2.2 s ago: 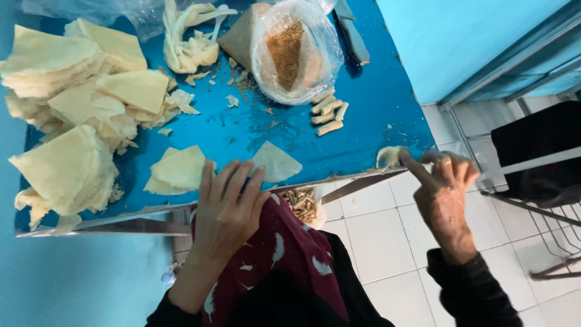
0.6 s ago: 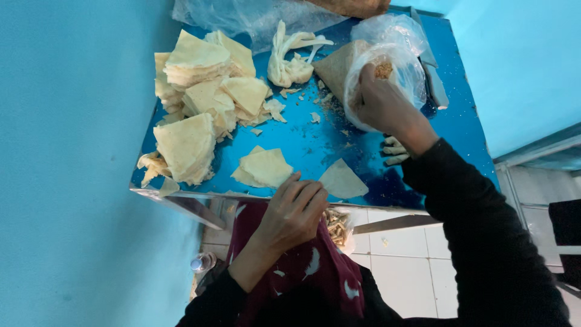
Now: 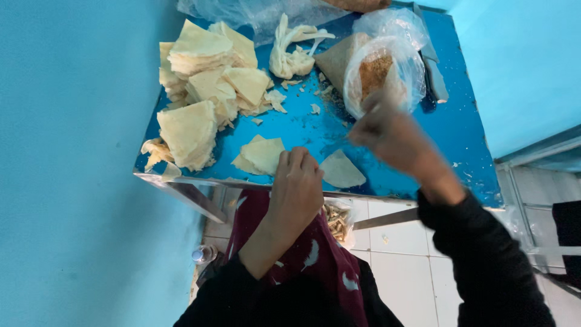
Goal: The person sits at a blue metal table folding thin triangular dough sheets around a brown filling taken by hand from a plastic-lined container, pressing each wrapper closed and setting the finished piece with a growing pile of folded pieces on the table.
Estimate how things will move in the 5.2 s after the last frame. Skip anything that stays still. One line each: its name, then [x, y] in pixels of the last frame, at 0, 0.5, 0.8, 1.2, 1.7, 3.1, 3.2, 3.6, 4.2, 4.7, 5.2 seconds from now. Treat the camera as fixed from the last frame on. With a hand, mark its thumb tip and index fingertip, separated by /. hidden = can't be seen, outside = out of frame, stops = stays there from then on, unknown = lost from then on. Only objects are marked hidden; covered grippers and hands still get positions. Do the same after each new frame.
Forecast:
thin triangular dough wrapper: [341, 170] [341, 170] [344, 172] [342, 170] [342, 161] [343, 161] [342, 161] [339, 154] hidden hidden hidden
thin triangular dough wrapper: [264, 154] [264, 154] [264, 154] [264, 154] [264, 154] [264, 154] [264, 154] [264, 154] [292, 165] [331, 167] [336, 185]
left hand: [323, 174]/[314, 168] [325, 173]/[319, 172] [335, 174]/[331, 170] [329, 186]/[338, 176] [332, 176]/[336, 170] [329, 168]/[330, 162] [329, 171]/[330, 166] [344, 161]/[333, 128] [290, 150]/[286, 146] [334, 159]/[330, 150] [330, 181]/[319, 157]
right hand: [354, 138]/[354, 129] [364, 183]/[360, 162] [372, 182]/[367, 157] [371, 184]/[363, 152] [347, 178]/[347, 149] [351, 167]/[351, 136] [353, 166]/[356, 133] [359, 173]/[349, 140] [415, 130]/[428, 108] [337, 187]/[361, 156] [354, 178]/[367, 152]

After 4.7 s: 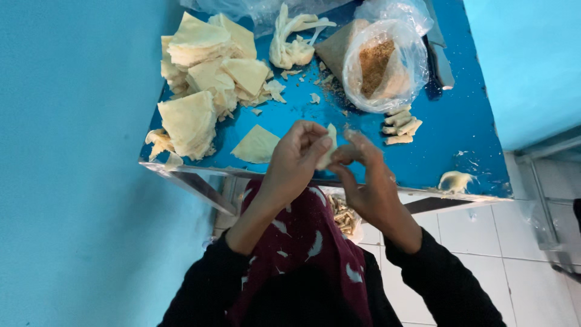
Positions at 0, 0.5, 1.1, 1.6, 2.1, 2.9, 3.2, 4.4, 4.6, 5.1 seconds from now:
thin triangular dough wrapper: [327, 148] [334, 167] [364, 151] [334, 155] stops
thin triangular dough wrapper: hidden hidden [313, 160] [254, 134] [253, 143] stops
left hand: [329, 139]/[326, 131] [326, 161]/[314, 139] [289, 147]/[289, 133] [292, 159]/[304, 141] [320, 184]/[323, 170] [318, 180]/[322, 162] [316, 180]/[321, 162] [305, 159]/[301, 150] [310, 163]/[301, 152] [313, 163]/[307, 159]
right hand: [333, 167]/[353, 134] [349, 158]/[363, 132] [382, 150]/[384, 128] [353, 163]/[357, 129] [506, 215]/[471, 181] [358, 150]/[325, 132] [368, 156]/[338, 135] [358, 68]/[372, 32] [377, 77]/[394, 50] [351, 170]/[338, 144]

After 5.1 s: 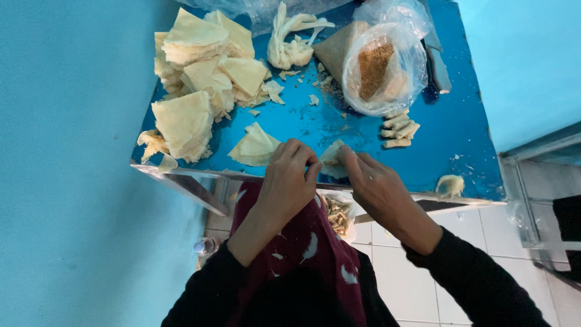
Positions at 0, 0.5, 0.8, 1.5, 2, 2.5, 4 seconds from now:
thin triangular dough wrapper: [335, 160] [344, 162] [341, 161] [343, 150] [338, 155] [343, 151] hidden
left hand: [318, 167]/[312, 163] [329, 166]/[325, 159] [331, 177]/[337, 167] [331, 166]/[334, 159] [330, 149]/[330, 148] [328, 164]/[330, 157] [263, 156]/[247, 134]
right hand: [355, 174]/[343, 149] [376, 171]/[368, 143] [367, 170]/[361, 141] [350, 157]/[347, 121] [349, 150]/[346, 110] [355, 156]/[348, 122] [270, 138]/[263, 102]

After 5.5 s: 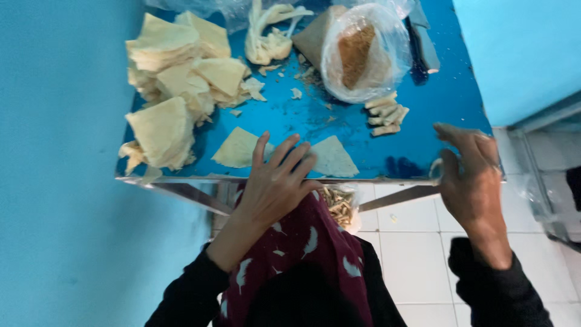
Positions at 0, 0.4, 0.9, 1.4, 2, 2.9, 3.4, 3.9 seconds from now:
left hand: [319, 186]/[311, 157] [324, 189]/[322, 166] [312, 187]/[315, 175] [303, 182]/[306, 172] [303, 182]/[305, 175] [308, 183]/[307, 178] [313, 180]/[310, 177] [308, 182]/[314, 171]
right hand: [448, 155]/[440, 129] [485, 204]/[454, 171] [391, 179]/[363, 158] [347, 170]/[325, 148] [332, 61]/[338, 33] [322, 164]/[320, 143] [350, 186]/[343, 150] [355, 187]/[337, 162]

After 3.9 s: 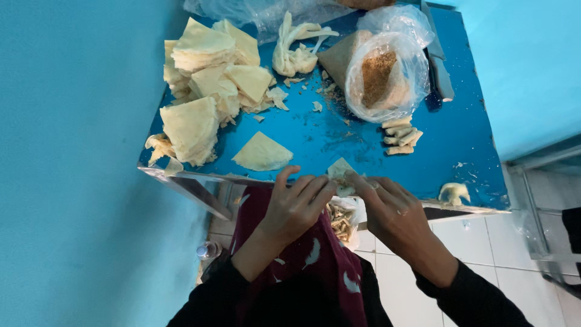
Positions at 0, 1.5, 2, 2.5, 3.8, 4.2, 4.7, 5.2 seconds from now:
thin triangular dough wrapper: [343, 177] [340, 171] [344, 179] [341, 164] hidden hidden hidden hidden
thin triangular dough wrapper: [262, 153] [262, 153] [262, 153] [262, 153] [286, 144] [374, 118] [334, 177] [334, 177]
left hand: [324, 192]/[331, 182] [337, 169]/[333, 168] [332, 182]/[333, 182] [342, 179]/[316, 135] [275, 159]/[254, 132] [284, 157]/[277, 133] [321, 203]/[324, 185] [316, 202]/[319, 190]
right hand: [368, 201]/[355, 176] [352, 175]/[348, 130] [356, 181]/[357, 148] [377, 188]/[354, 142] [302, 145]/[301, 124] [380, 138]/[393, 116] [514, 238]/[479, 204] [493, 218]/[467, 200]

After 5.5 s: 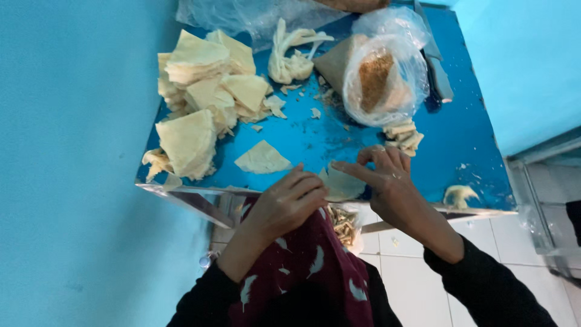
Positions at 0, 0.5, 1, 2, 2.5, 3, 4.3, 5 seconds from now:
left hand: [323, 205]/[325, 194] [316, 202]/[329, 187] [316, 206]/[328, 193] [309, 198]/[314, 190] [309, 198]/[313, 192] [315, 202]/[318, 197] [334, 201]/[335, 191] [329, 202]/[333, 194]
right hand: [374, 182]/[337, 164] [383, 156]/[345, 138] [367, 180]/[331, 164] [353, 91]/[365, 61] [341, 171]/[347, 148] [365, 188]/[361, 170] [354, 190]/[355, 163] [345, 184]/[337, 160]

